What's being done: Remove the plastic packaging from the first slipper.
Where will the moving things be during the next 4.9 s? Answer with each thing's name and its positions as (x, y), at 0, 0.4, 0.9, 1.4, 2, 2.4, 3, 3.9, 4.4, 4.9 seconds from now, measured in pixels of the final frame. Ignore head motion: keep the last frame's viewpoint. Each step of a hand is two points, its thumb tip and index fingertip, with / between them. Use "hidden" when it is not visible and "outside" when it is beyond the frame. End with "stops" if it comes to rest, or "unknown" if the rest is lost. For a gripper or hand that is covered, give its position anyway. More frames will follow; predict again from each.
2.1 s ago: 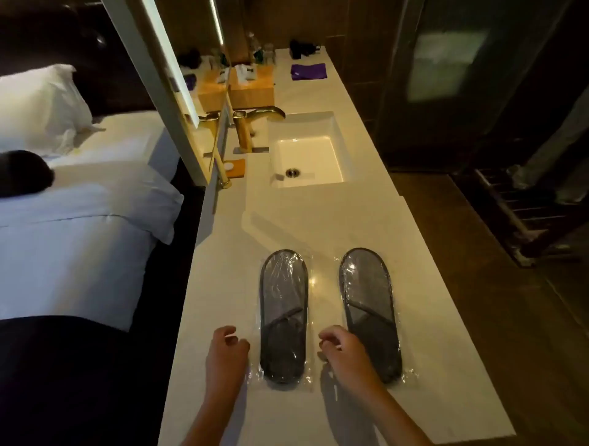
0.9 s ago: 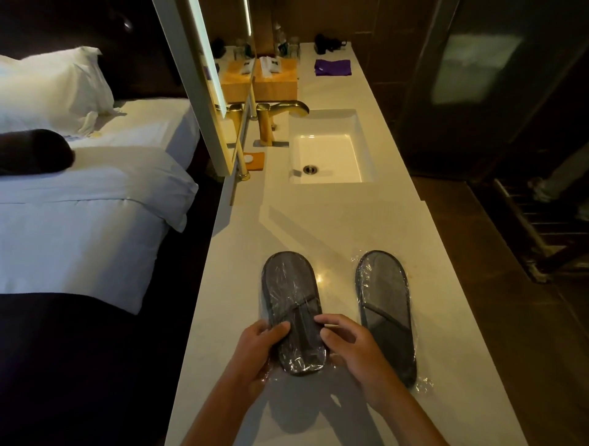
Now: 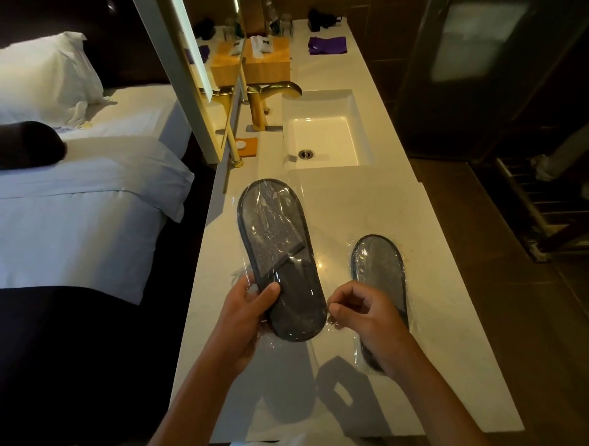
grey slippers with dark trim: (282, 260) (284, 257) (281, 258) (282, 261) (285, 270) (271, 273) (280, 275) (270, 282) (270, 267) (293, 272)
clear plastic wrapper: (282, 264) (284, 260) (281, 262) (282, 265) (286, 274) (271, 275) (280, 278) (268, 282) (267, 267) (287, 269)
left hand: (277, 283)/(277, 273) (281, 278)/(281, 270) (280, 277)/(281, 267) (279, 279)/(279, 269) (283, 285)/(280, 282) (272, 285)/(267, 282) (283, 289)/(275, 280) (270, 290)/(268, 293) (279, 285)/(273, 276) (292, 286)/(288, 279)
right hand: (329, 306)/(328, 307) (337, 300)/(337, 305) (331, 299)/(324, 277) (330, 299)/(323, 288) (337, 306)/(330, 308) (353, 302)/(346, 302) (309, 325)/(309, 317) (338, 322)/(337, 328) (321, 325)/(314, 334) (321, 314)/(317, 311)

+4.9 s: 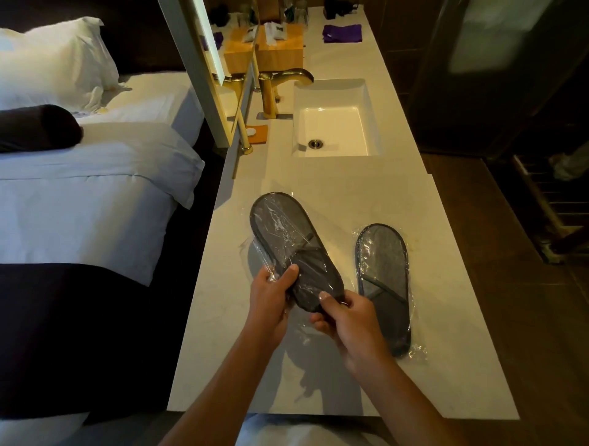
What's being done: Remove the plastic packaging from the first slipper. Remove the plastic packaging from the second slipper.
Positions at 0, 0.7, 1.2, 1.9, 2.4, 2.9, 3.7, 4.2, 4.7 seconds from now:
grey slippers with dark trim: (296, 253) (313, 275) (304, 257) (303, 270) (299, 276) (284, 316) (298, 304) stops
grey slipper with creased top: (384, 289) (384, 289) (384, 289) (384, 289) (384, 289) (384, 289) (384, 289) (389, 286) (392, 269)
clear plastic wrapper: (291, 251) (296, 228) (297, 215) (275, 197) (270, 201) stops
clear plastic wrapper: (386, 292) (386, 292) (386, 292) (386, 292) (386, 292) (386, 292) (386, 292) (390, 289) (393, 272)
left hand: (295, 267)/(291, 261) (290, 218)/(283, 219) (287, 209)/(291, 214) (264, 195)/(267, 201) (252, 223)/(248, 223) (270, 304)/(265, 305) (363, 291)/(350, 281) (383, 299)/(376, 305) (391, 291)/(388, 282)
right hand: (322, 294)/(319, 292) (330, 333)/(330, 325) (314, 312)/(319, 304) (318, 304)/(319, 294) (311, 306)/(309, 299) (295, 337)/(308, 340) (437, 330)/(434, 321) (417, 322)/(418, 312) (428, 331)/(427, 312)

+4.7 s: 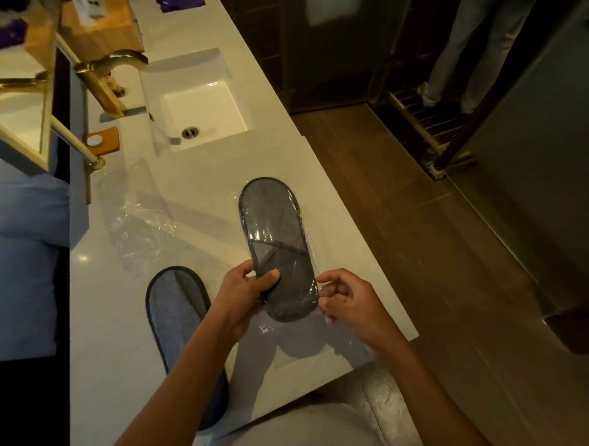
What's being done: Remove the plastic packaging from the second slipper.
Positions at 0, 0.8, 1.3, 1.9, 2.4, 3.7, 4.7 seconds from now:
grey slipper with creased top: (279, 249) (261, 236) (241, 235) (246, 242) (234, 239) (284, 256) (277, 221)
clear plastic wrapper: (280, 253) (262, 239) (242, 238) (246, 245) (238, 244) (270, 227) (264, 196)
left hand: (279, 275)/(277, 265) (259, 263)/(256, 253) (245, 253)/(244, 247) (256, 260)/(253, 255) (238, 253)/(238, 249) (260, 231)/(269, 234) (246, 180)/(257, 187)
right hand: (320, 300)/(315, 283) (314, 280)/(311, 283) (315, 287)/(313, 293) (268, 312)/(262, 288) (300, 308)/(284, 305) (303, 311)/(307, 297) (276, 231)/(280, 222)

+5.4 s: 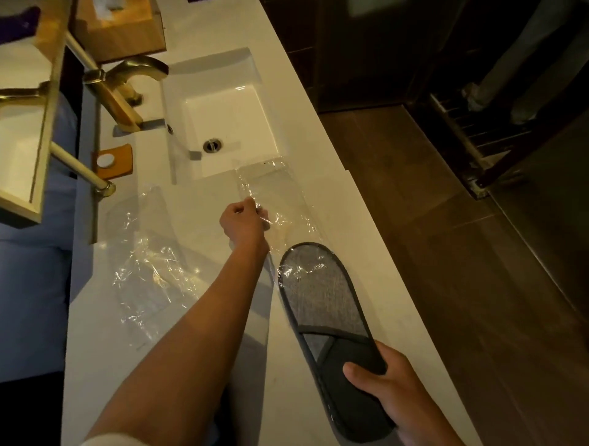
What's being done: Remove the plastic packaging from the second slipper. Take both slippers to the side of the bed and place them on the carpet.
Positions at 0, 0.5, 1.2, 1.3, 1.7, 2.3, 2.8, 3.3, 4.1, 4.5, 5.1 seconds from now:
grey slipper with creased top: (335, 340) (358, 365) (321, 424) (301, 429) outside outside hidden hidden hidden hidden hidden
left hand: (250, 202)/(256, 209) (250, 196)/(247, 201) (292, 392)/(288, 383) (288, 411)/(279, 390) outside unknown
right hand: (337, 365)/(338, 347) (364, 394)/(364, 357) outside/(326, 425) outside/(309, 423) outside outside unknown

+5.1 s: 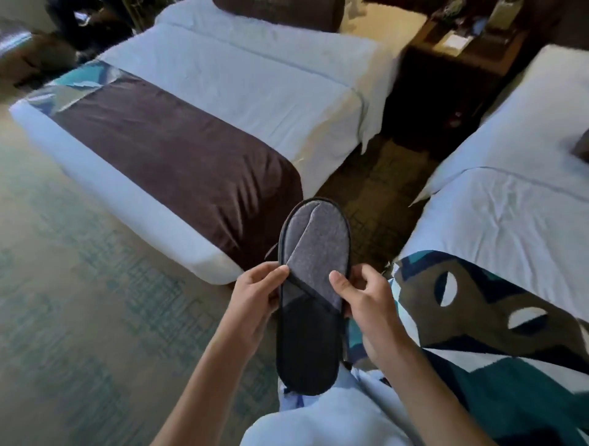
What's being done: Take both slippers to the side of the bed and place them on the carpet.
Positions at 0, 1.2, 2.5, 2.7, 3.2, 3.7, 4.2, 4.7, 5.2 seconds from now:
grey slipper with creased top: (312, 296) (430, 56) (398, 190) (394, 196) (395, 193) (395, 191) (392, 193) stops
grey slipper with dark trim: hidden hidden hidden (392, 179) (389, 189) (386, 198) stops
left hand: (290, 269)/(296, 272) (418, 64)/(422, 66) (396, 187)/(402, 197) (391, 191)/(395, 202) (382, 190)/(386, 195) (379, 205)/(379, 205) (378, 208)/(379, 213) stops
right hand: (335, 268)/(338, 271) (438, 67)/(443, 76) (400, 196)/(402, 198) (396, 198)/(398, 200) (396, 194)/(398, 193) (398, 189)/(399, 187) (393, 193)/(394, 188) stops

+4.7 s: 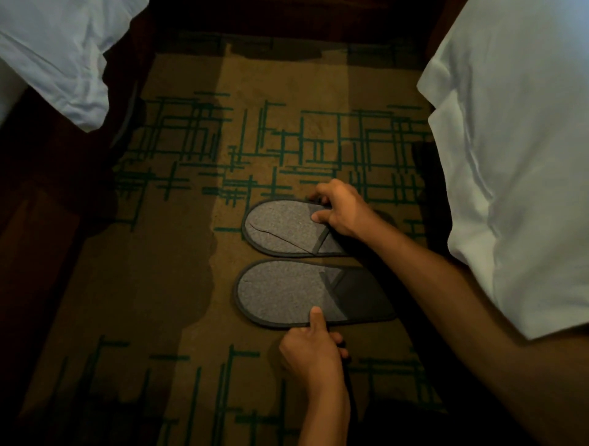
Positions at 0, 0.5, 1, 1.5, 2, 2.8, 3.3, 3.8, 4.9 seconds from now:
grey slipper with creased top: (313, 230) (311, 230) (314, 232) (314, 235) (321, 234) (335, 226) (335, 226) hidden hidden
grey slipper with dark trim: (317, 294) (314, 294) (315, 295) (318, 295) (320, 296) (341, 303) (341, 303) hidden hidden
left hand: (313, 307)/(332, 335) (313, 309)/(328, 331) (313, 310)/(328, 326) (344, 322)/(323, 262) (343, 324)/(320, 262) (331, 331)/(309, 268) unknown
right hand: (313, 219)/(312, 199) (312, 218)/(312, 199) (317, 225)/(316, 208) (315, 236)/(311, 202) (328, 217)/(326, 207) (372, 266)/(359, 257) unknown

